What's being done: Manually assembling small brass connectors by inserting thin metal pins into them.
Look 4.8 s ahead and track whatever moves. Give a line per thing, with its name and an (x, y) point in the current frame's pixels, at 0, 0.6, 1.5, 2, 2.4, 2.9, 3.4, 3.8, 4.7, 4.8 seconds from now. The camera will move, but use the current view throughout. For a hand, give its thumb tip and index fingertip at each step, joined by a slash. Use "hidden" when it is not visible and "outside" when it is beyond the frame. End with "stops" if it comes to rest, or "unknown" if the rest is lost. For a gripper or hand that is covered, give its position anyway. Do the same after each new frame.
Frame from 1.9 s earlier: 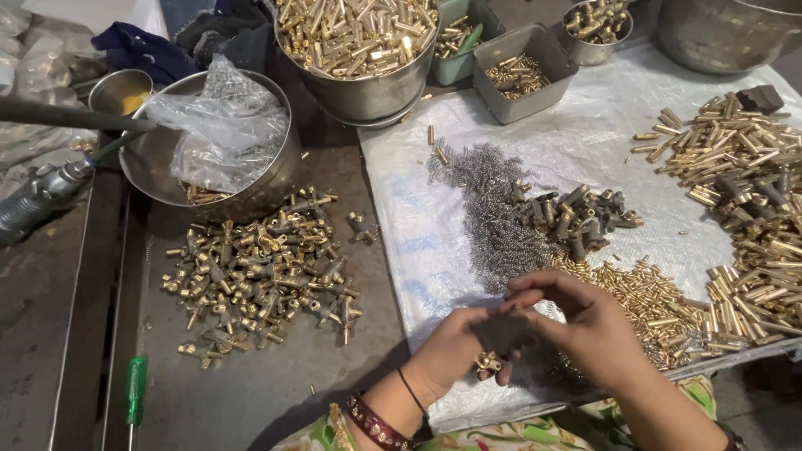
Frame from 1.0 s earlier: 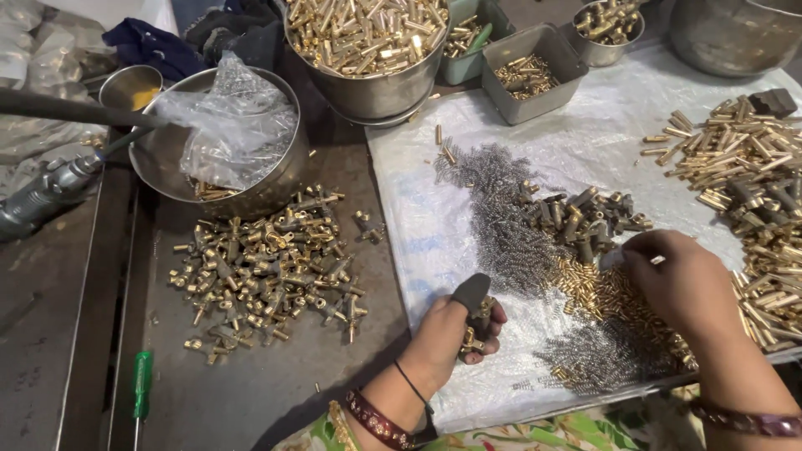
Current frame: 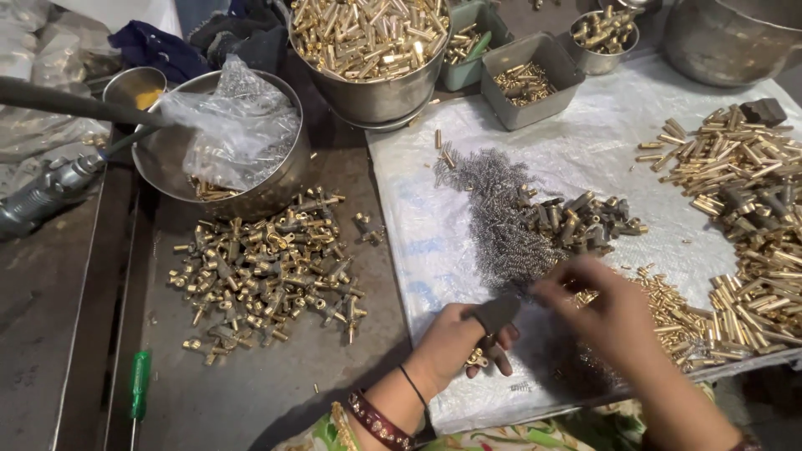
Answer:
bunch of brass connectors: (480, 353) (483, 341) (491, 324) (493, 310) (505, 325) (481, 326) (489, 312) (500, 325) (485, 354) (482, 346)
left hand: (495, 303)/(506, 339) (509, 322)/(509, 298) (518, 334)/(508, 307) (508, 321)/(514, 307) (507, 342)/(522, 320) (512, 338)/(525, 321) (503, 326)/(520, 313) (504, 345)/(516, 324) (516, 321)/(523, 339) (509, 319)/(518, 329)
right hand: (544, 295)/(550, 285) (554, 272)/(563, 262) (577, 283)/(576, 264) (574, 328)/(557, 307) (547, 323)/(548, 298) (601, 291)/(593, 273) (702, 316)/(703, 300) (547, 321)/(538, 306) (561, 306)/(556, 267) (626, 256)/(626, 236)

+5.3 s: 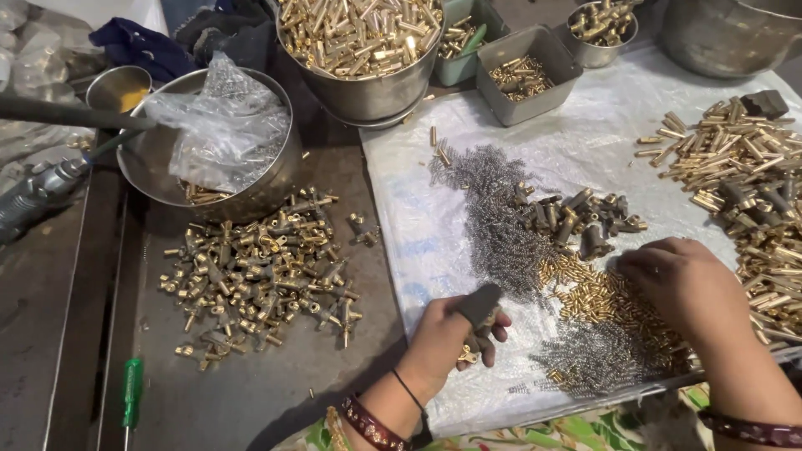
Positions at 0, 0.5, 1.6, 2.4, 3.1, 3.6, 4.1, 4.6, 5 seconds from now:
bunch of brass connectors: hidden hidden hidden (483, 309) (502, 318) (501, 318) (501, 319) (502, 317) (495, 315)
left hand: (490, 304)/(506, 322) (471, 283)/(490, 323) (279, 251)/(260, 226) (509, 321)/(508, 319) (501, 342)/(517, 326) (502, 345)/(520, 327) (507, 346)/(526, 321) (518, 335)/(527, 321) (495, 342)/(513, 317)
right hand: (626, 271)/(628, 259) (514, 318)/(510, 300) (640, 227)/(638, 198) (624, 260)/(619, 249) (568, 296)/(560, 277) (558, 292)/(569, 269) (533, 324)/(525, 312) (706, 279)/(721, 271) (536, 314)/(524, 303)

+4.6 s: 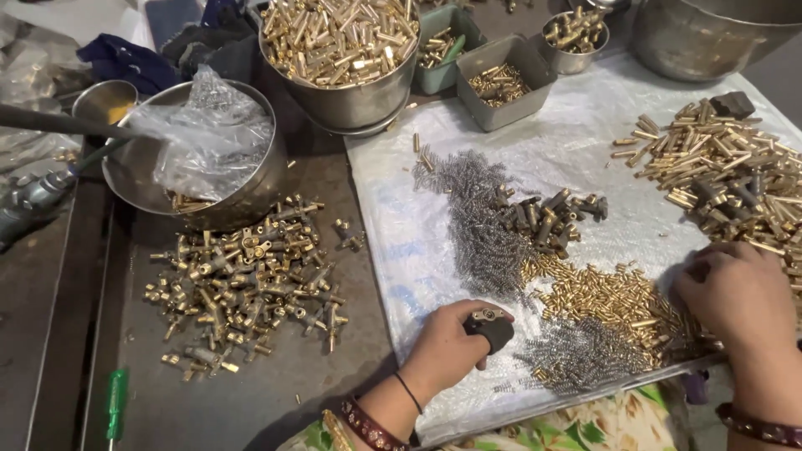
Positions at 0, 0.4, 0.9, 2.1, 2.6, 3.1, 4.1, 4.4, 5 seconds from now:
bunch of brass connectors: (485, 317) (478, 316) (484, 320) (461, 326) (468, 331) (470, 328) (474, 320) (472, 313) (474, 313)
left hand: (500, 335)/(509, 321) (479, 342)/(495, 317) (484, 351)/(497, 337) (456, 285)/(467, 318) (468, 299)/(479, 333) (460, 311)/(482, 300) (478, 343)/(497, 314) (479, 333)/(490, 321) (477, 330)/(489, 308)
right hand: (681, 274)/(694, 266) (517, 313)/(506, 302) (508, 313)/(501, 304) (490, 320)/(486, 304) (487, 324)/(494, 316) (555, 258)/(559, 240) (495, 322)/(494, 311) (673, 255)/(692, 248) (511, 309)/(504, 299)

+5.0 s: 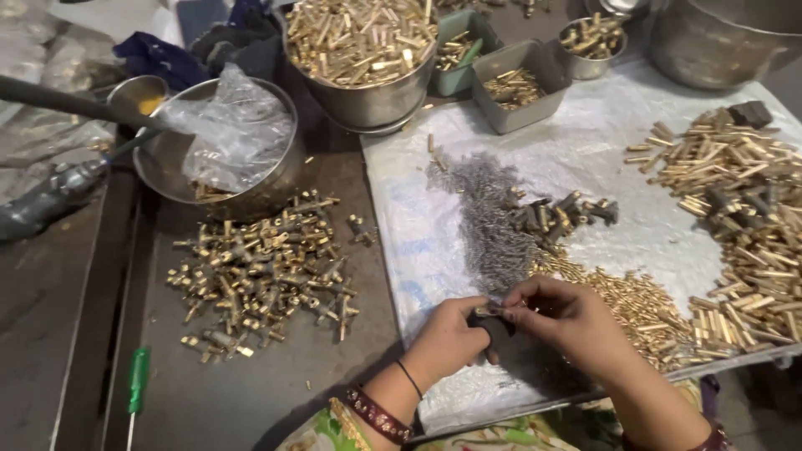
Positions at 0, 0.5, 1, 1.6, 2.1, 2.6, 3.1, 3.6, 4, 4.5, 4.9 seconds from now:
bunch of brass connectors: (485, 313) (494, 324) (478, 352) (469, 330) (466, 327) (473, 345) (469, 327) (473, 319) (476, 311) (462, 296) (447, 283)
left hand: (487, 330)/(499, 310) (486, 347)/(508, 322) (497, 324)/(507, 340) (476, 297)/(492, 324) (464, 283)/(476, 314) (480, 296)/(493, 326) (494, 332)/(500, 305) (484, 313)/(490, 293) (494, 324)/(505, 311) (487, 308)/(495, 296) (462, 288)/(472, 277)
right hand: (522, 310)/(515, 301) (511, 308)/(502, 306) (510, 329)/(499, 323) (672, 246)/(682, 243) (489, 322)/(487, 306) (549, 257)/(549, 241) (582, 250)/(589, 232) (555, 338)/(543, 313) (537, 313)/(535, 292) (555, 304)/(546, 289) (494, 389)/(478, 371)

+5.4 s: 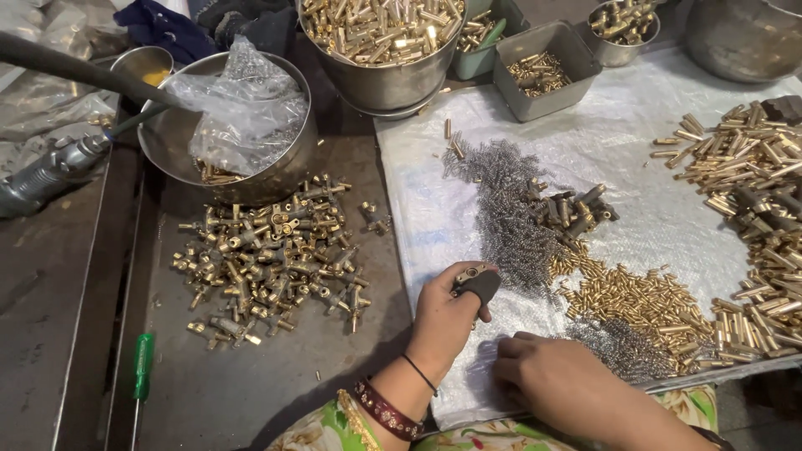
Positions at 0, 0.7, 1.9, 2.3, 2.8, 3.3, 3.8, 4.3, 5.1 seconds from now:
bunch of brass connectors: (466, 277) (496, 294) (502, 303) (507, 314) (511, 311) (510, 314) (509, 315) (488, 337) (479, 323)
thin brass pin: hidden hidden (545, 296) (521, 296) (538, 297) (529, 289) (521, 301) hidden hidden
left hand: (488, 282)/(497, 274) (504, 315)/(515, 288) (505, 325)/(515, 299) (507, 332)/(521, 305) (506, 333)/(522, 309) (512, 333)/(519, 318) (506, 341)/(522, 322) (504, 299)/(517, 313) (479, 269)/(498, 305)
right hand: (510, 398)/(508, 386) (559, 285)/(556, 266) (560, 300)/(542, 269) (538, 296)/(526, 279) (551, 317)/(532, 282) (545, 282)/(532, 267) (540, 304)/(529, 289) (618, 262)/(614, 249) (529, 309)/(523, 293)

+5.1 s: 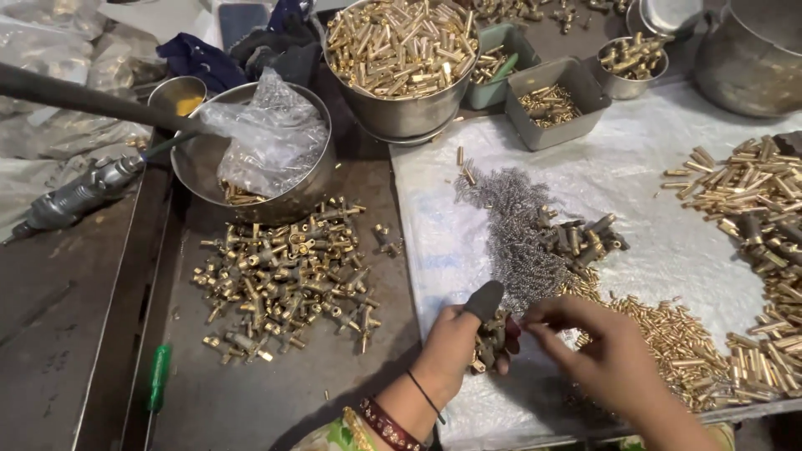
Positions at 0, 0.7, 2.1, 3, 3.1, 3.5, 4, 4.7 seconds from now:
brass connector with dark body: hidden hidden (622, 259) (501, 314) (508, 318) (504, 339) (501, 318) (502, 315)
left hand: (489, 290)/(508, 326) (505, 324)/(513, 332) (497, 329)/(515, 321) (498, 337)/(494, 323) (503, 343)/(503, 324) (515, 352)/(522, 330) (507, 337)/(516, 317) (503, 338)/(514, 317)
right hand: (539, 331)/(533, 315) (519, 349)/(526, 334) (613, 280)/(626, 242) (538, 323)/(546, 301) (541, 315)/(538, 282) (525, 341)/(523, 328) (724, 288)/(768, 270) (741, 339)/(744, 322)

